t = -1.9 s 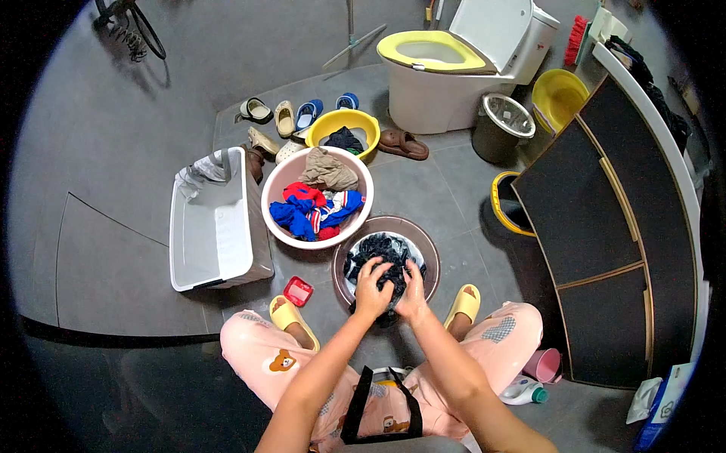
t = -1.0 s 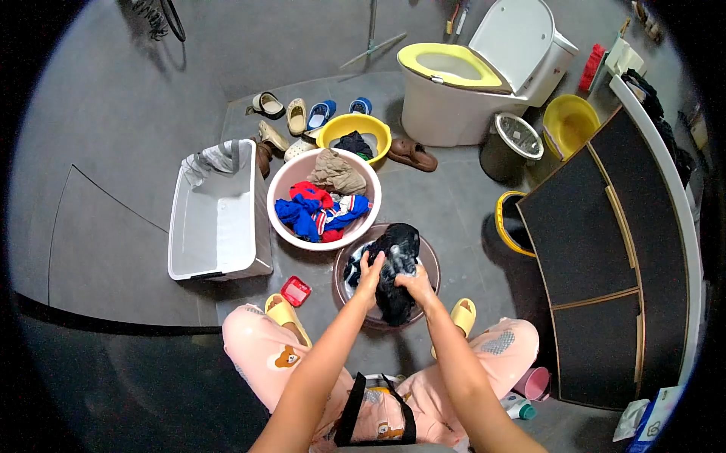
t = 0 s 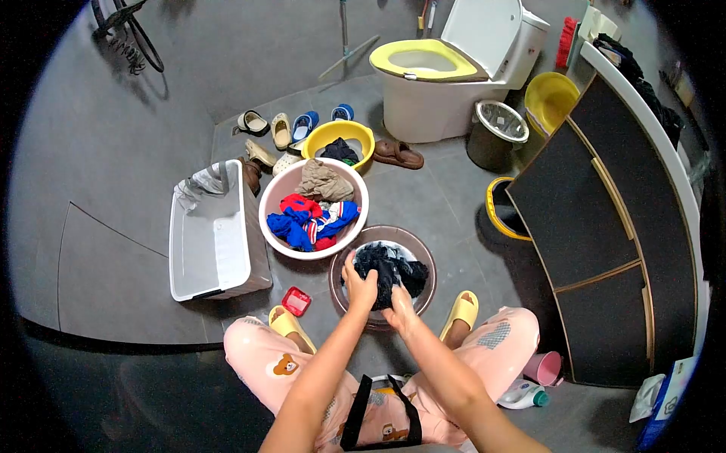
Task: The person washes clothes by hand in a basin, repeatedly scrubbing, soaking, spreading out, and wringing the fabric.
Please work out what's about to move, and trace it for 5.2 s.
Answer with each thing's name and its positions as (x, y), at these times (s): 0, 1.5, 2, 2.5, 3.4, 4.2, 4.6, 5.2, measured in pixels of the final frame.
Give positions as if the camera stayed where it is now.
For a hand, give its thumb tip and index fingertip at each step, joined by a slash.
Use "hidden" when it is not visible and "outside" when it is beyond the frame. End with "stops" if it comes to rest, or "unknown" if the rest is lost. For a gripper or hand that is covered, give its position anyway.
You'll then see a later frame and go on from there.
black garment: (383, 270) (371, 281) (382, 275) (376, 290) (380, 280) (381, 296) (379, 276) (379, 276)
left hand: (369, 270)/(358, 257) (400, 291)/(395, 279) (400, 289)/(387, 276) (389, 270)/(370, 257) (393, 289)/(384, 276) (365, 264)/(380, 267) (376, 267)/(382, 271) (386, 287)/(380, 292)
right hand: (388, 281)/(381, 271) (401, 275)/(390, 274) (393, 266)/(383, 270) (381, 278)/(390, 279) (398, 278)/(384, 275) (387, 266)/(380, 276) (396, 267)/(375, 275) (390, 278)/(377, 282)

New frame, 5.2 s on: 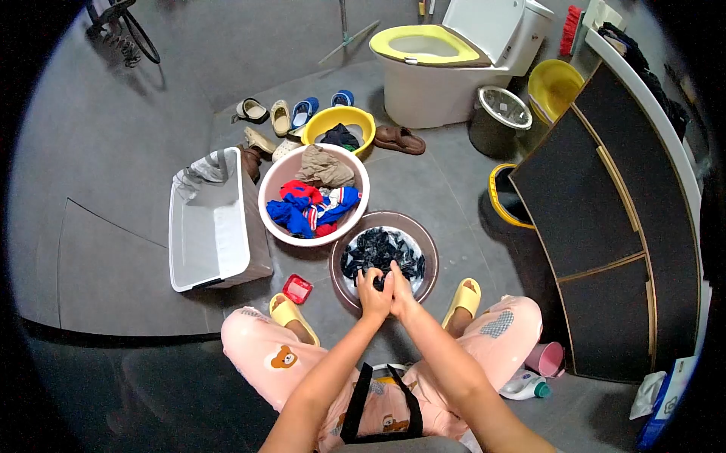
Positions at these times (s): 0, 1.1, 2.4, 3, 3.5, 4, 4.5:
black garment: (380, 263) (383, 280) (387, 272) (381, 266) (401, 283) (391, 280) (408, 280)
left hand: (387, 274)/(381, 279) (378, 273)/(376, 271) (386, 256)/(378, 260) (367, 283)/(357, 278) (387, 284)/(374, 266) (359, 264)/(361, 269) (369, 269)/(363, 268)
right hand: (391, 265)/(378, 269) (387, 277)/(389, 268) (403, 280)/(406, 276) (410, 270)/(409, 270) (425, 273)/(415, 265) (431, 285)/(430, 282) (455, 272)/(452, 264)

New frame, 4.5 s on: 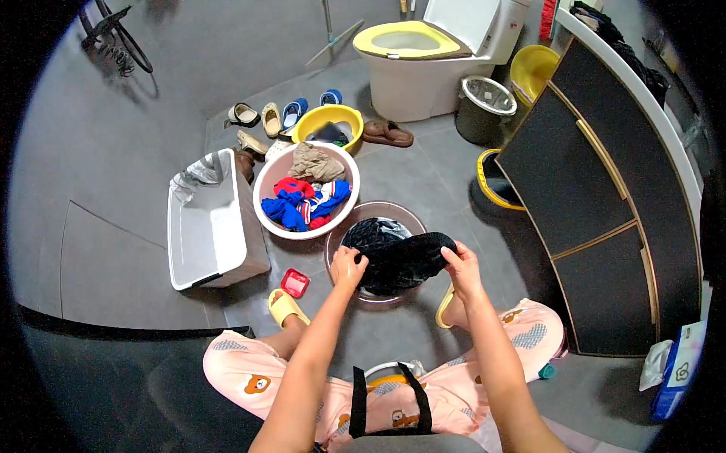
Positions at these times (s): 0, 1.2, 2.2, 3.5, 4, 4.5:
black garment: (399, 262) (403, 244) (380, 263) (375, 256) (377, 260) (380, 254)
left hand: (362, 255)/(355, 254) (341, 199)/(341, 205) (376, 270)/(366, 258) (355, 244)/(350, 243) (373, 275)/(369, 253) (365, 252)/(362, 249)
right hand: (443, 248)/(440, 242) (476, 197)/(484, 211) (377, 266)/(387, 257) (388, 249)/(392, 253) (384, 266)/(393, 264) (400, 252)/(400, 247)

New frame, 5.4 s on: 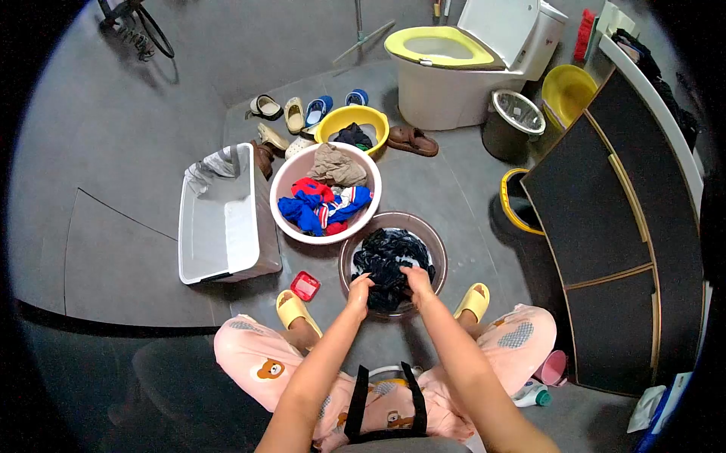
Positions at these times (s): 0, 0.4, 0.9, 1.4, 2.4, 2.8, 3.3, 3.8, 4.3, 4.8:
left hand: (371, 282)/(371, 270) (379, 271)/(376, 264) (400, 287)/(395, 283) (396, 279)/(392, 278) (409, 268)/(393, 260) (403, 272)/(399, 268) (367, 255)/(376, 263) (380, 266)/(381, 259) (386, 253)/(369, 247) (402, 258)/(391, 260)
right hand: (400, 267)/(400, 267) (376, 298)/(378, 295) (397, 277)/(388, 275) (392, 270)/(390, 272) (407, 263)/(397, 265) (403, 255)/(390, 263) (385, 270)/(391, 264) (420, 249)/(406, 253) (396, 263)/(392, 258) (402, 250)/(395, 260)

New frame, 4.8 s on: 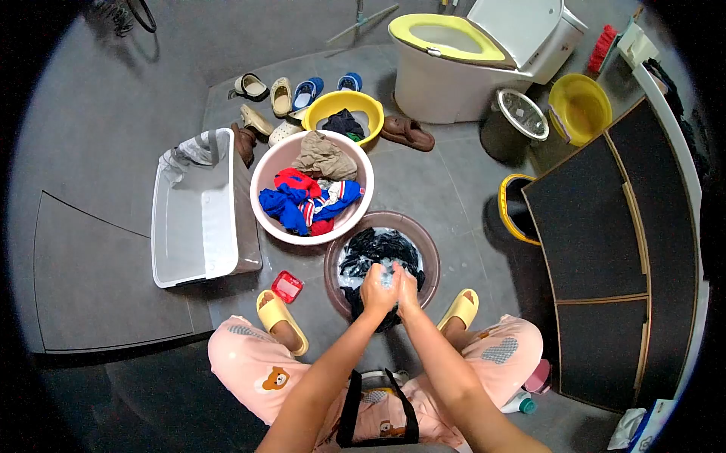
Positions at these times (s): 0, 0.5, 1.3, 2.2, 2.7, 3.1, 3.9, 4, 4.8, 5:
black garment: (380, 279) (383, 298) (377, 301) (386, 288) (379, 272) (382, 268) (389, 288) (389, 284) (376, 275) (375, 274)
left hand: (399, 271)/(386, 272) (380, 280)/(367, 267) (330, 287)/(319, 282) (372, 315)/(367, 300) (374, 290)/(375, 276) (373, 279)/(371, 274) (383, 274)/(375, 264) (387, 270)/(378, 264) (345, 275)/(348, 283) (373, 275)/(409, 288)
right hand: (397, 262)/(389, 271) (403, 277)/(408, 276) (449, 273)/(453, 269) (409, 294)/(412, 292) (386, 287)/(385, 265) (390, 285)/(390, 268) (412, 286)/(409, 271) (405, 299)/(422, 278) (416, 271)/(416, 250) (394, 284)/(398, 282)

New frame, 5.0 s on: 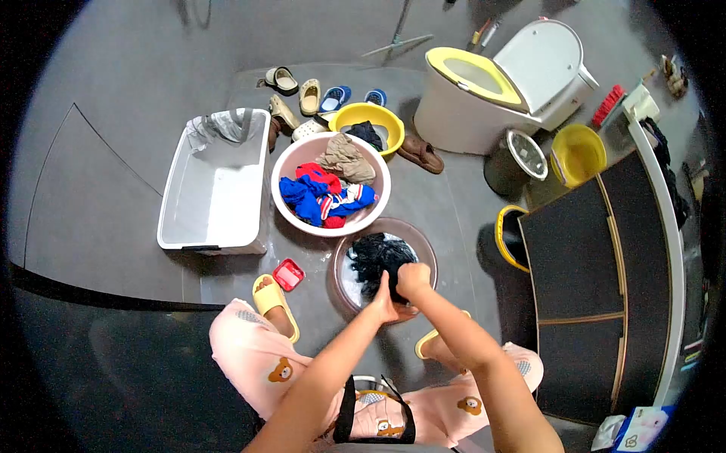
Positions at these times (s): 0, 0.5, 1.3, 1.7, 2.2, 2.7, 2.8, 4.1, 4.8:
black garment: (386, 270) (385, 278) (365, 267) (386, 276) (391, 282) (382, 285) (379, 286) (390, 281) (404, 261)
left hand: (385, 270)/(413, 288) (376, 260)/(398, 268) (377, 267)/(382, 269) (387, 270)/(393, 275) (393, 283)/(406, 290) (394, 303)/(388, 305) (390, 304)/(382, 305) (393, 300)/(387, 266) (401, 267)/(384, 250)
right hand: (403, 281)/(406, 280) (394, 284)/(384, 286) (385, 291)/(390, 282) (388, 304)/(381, 301) (420, 264)/(397, 263) (381, 279)/(389, 270) (380, 281)/(388, 275) (392, 264)/(401, 257) (415, 278)/(424, 257)

